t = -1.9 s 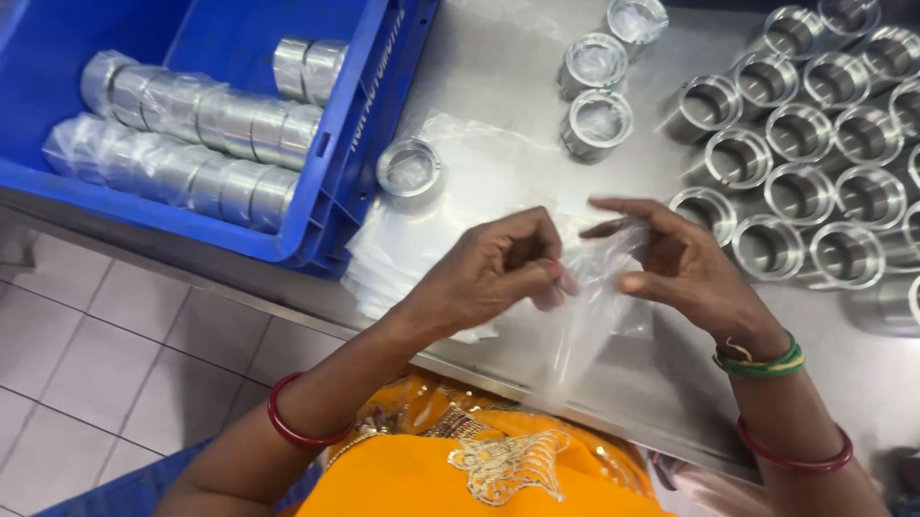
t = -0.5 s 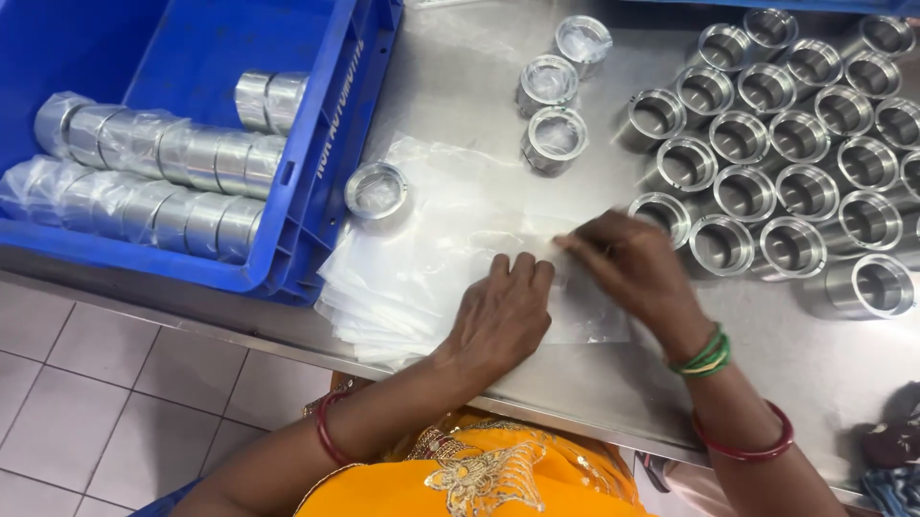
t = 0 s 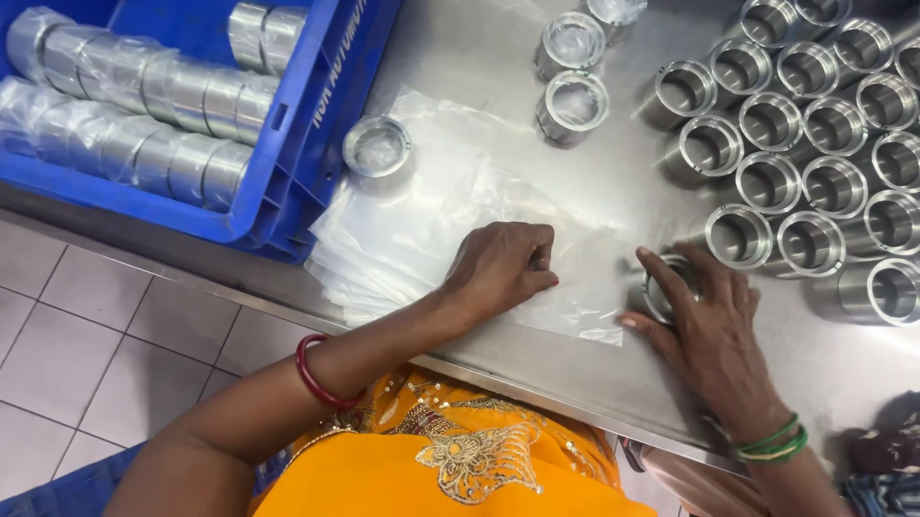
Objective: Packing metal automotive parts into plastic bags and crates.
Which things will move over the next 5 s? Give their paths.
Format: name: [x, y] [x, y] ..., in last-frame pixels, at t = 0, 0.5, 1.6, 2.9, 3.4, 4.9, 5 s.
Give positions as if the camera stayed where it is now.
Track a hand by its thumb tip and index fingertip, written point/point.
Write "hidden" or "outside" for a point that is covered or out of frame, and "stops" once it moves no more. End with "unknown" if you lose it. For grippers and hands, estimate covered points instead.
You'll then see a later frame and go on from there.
steel cylindrical sleeve: [666, 287] [592, 259] [587, 226] [569, 173] stops
clear plastic bag: [568, 266] [574, 266] [596, 254] [568, 174] stops
clear plastic bag: hidden hidden [568, 300] [576, 294] [539, 252] [535, 297] [546, 291]
left hand: [553, 275]/[538, 265] [551, 244]/[542, 249] [554, 245]/[555, 207] [580, 252]/[580, 210] [502, 198]/[503, 190] [543, 284]/[531, 272] [534, 265]/[514, 263]
right hand: [619, 330]/[642, 256] [575, 251]/[599, 229] [585, 264]/[583, 245] [588, 255]/[581, 232] [587, 255]/[577, 238] [530, 239]/[546, 239] [559, 207]/[572, 239]

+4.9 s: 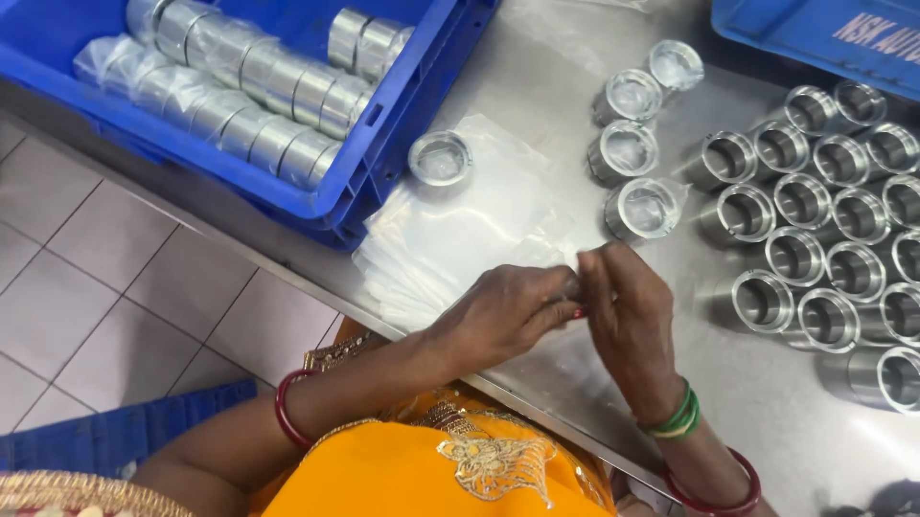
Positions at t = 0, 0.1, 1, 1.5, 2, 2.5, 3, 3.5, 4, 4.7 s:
steel cylindrical sleeve: [742, 214] [742, 214] [742, 214] [742, 214] [742, 214] [742, 214] [742, 214] [710, 204] [683, 256] [664, 285]
clear plastic bag: [572, 323] [584, 319] [627, 220] [574, 304] [562, 323] [516, 325] [568, 69] hidden hidden hidden
clear plastic bag: hidden hidden hidden hidden hidden hidden hidden [533, 228] [553, 251] [569, 262]
left hand: [583, 312]/[571, 298] [581, 290]/[558, 284] [601, 277]/[592, 257] [568, 240]/[560, 204] [619, 229]/[604, 232] [590, 187]/[595, 204] outside/[485, 25] [516, 263]/[528, 263] [555, 273]/[545, 269] [572, 262]/[558, 252]
right hand: [579, 265]/[593, 270] [613, 241]/[618, 275] [707, 181]/[595, 209] [616, 277]/[611, 259] [602, 223]/[619, 264] [573, 184]/[605, 225] [733, 107]/[739, 143] [658, 217]/[737, 155] [636, 267]/[698, 228] [627, 285]/[683, 228]

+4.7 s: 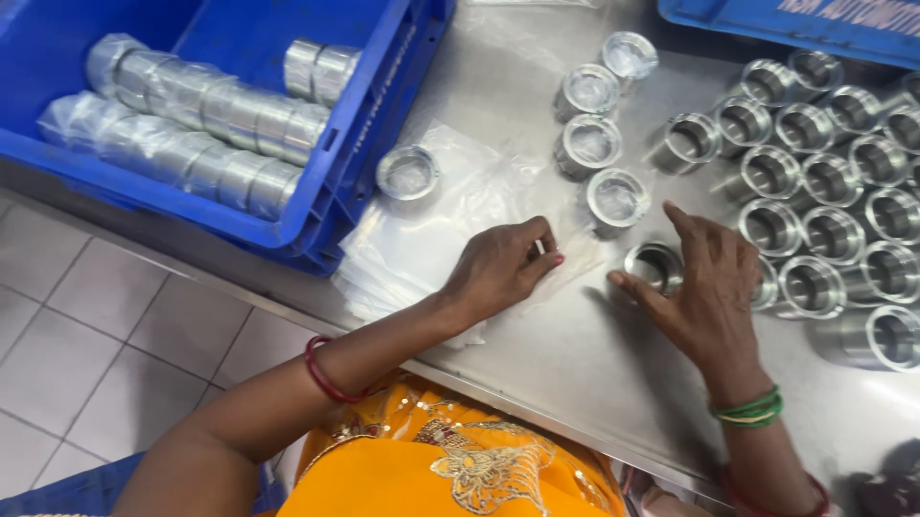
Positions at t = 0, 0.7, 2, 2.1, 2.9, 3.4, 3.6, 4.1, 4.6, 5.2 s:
steel cylindrical sleeve: [653, 270] [598, 270] [618, 253] [589, 238] [647, 249] [597, 118] [598, 109] stops
steel cylindrical sleeve: [690, 141] [690, 141] [690, 141] [690, 141] [690, 141] [690, 141] [651, 61] [653, 233] [623, 279] hidden
clear plastic bag: [558, 258] [550, 293] [626, 254] [626, 246] [647, 250] [597, 118] [598, 109] stops
clear plastic bag: hidden hidden [553, 312] [553, 312] [553, 312] [545, 251] [533, 243] [546, 251] [554, 265] [573, 270]
left hand: [560, 258]/[546, 251] [567, 250]/[559, 259] [625, 237]/[622, 233] [588, 271]/[595, 194] [585, 339]/[588, 247] [562, 296]/[560, 299] [556, 286]/[541, 280] [553, 303]/[539, 295] [556, 279]/[555, 288] [578, 254]/[571, 250]
right hand: [616, 274]/[663, 212] [581, 279]/[604, 248] [591, 272]/[601, 243] [580, 273]/[603, 243] [636, 229]/[641, 236] [595, 92]/[611, 88] [618, 69]/[653, 48] [612, 257]/[663, 202] [626, 294]/[640, 247] [571, 227]/[582, 229]

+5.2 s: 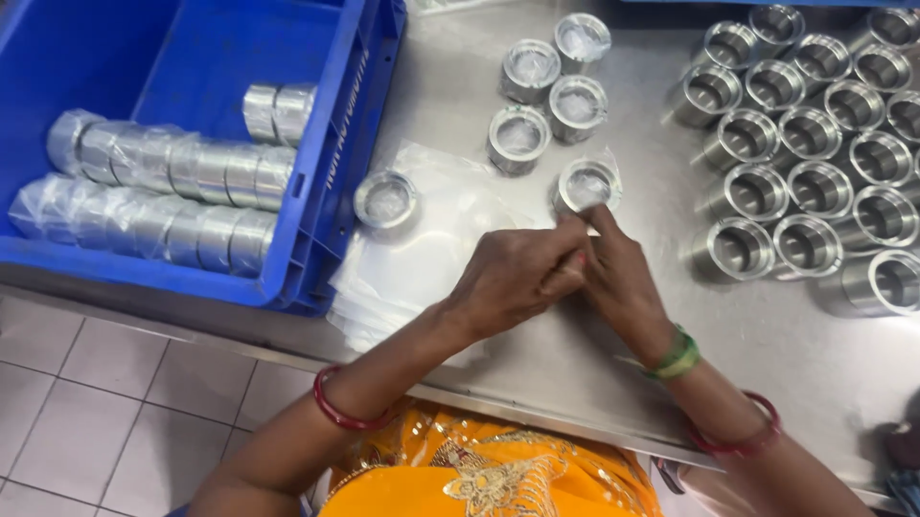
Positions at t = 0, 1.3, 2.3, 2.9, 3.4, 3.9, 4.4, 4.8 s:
steel cylindrical sleeve: [588, 188] [588, 188] [588, 188] [588, 188] [588, 188] [600, 170] [613, 151] [623, 136]
steel cylindrical sleeve: [578, 106] [578, 106] [578, 106] [578, 106] [578, 106] [580, 79] hidden hidden
steel cylindrical sleeve: hidden [565, 248] [656, 40] [573, 34] stops
plastic-wrapped steel sleeve: [517, 136] [517, 136] [517, 136] [481, 155] [531, 113] [553, 118] [567, 117] [576, 116]
plastic-wrapped steel sleeve: [530, 68] [530, 68] [530, 68] [530, 68] [530, 68] [530, 68] [527, 42] hidden
clear plastic bag: [588, 188] [588, 188] [588, 188] hidden hidden hidden hidden [638, 130]
clear plastic bag: [578, 106] [578, 106] [578, 106] [578, 106] [578, 106] [580, 79] hidden hidden
clear plastic bag: [572, 273] [584, 271] [657, 40] [573, 34] stops
left hand: [576, 255]/[568, 252] [552, 269]/[552, 228] [455, 318]/[430, 257] [455, 264]/[442, 229] [547, 142]/[520, 83] [581, 164]/[551, 82] [552, 94]/[553, 25] [615, 107]/[585, 60]
right hand: [565, 228]/[576, 228] [571, 278]/[569, 271] [681, 23]/[699, 24] [484, 185]/[488, 144] [568, 177]/[575, 109] [588, 111]/[580, 68] [600, 214]/[594, 174] [629, 120]/[625, 85]

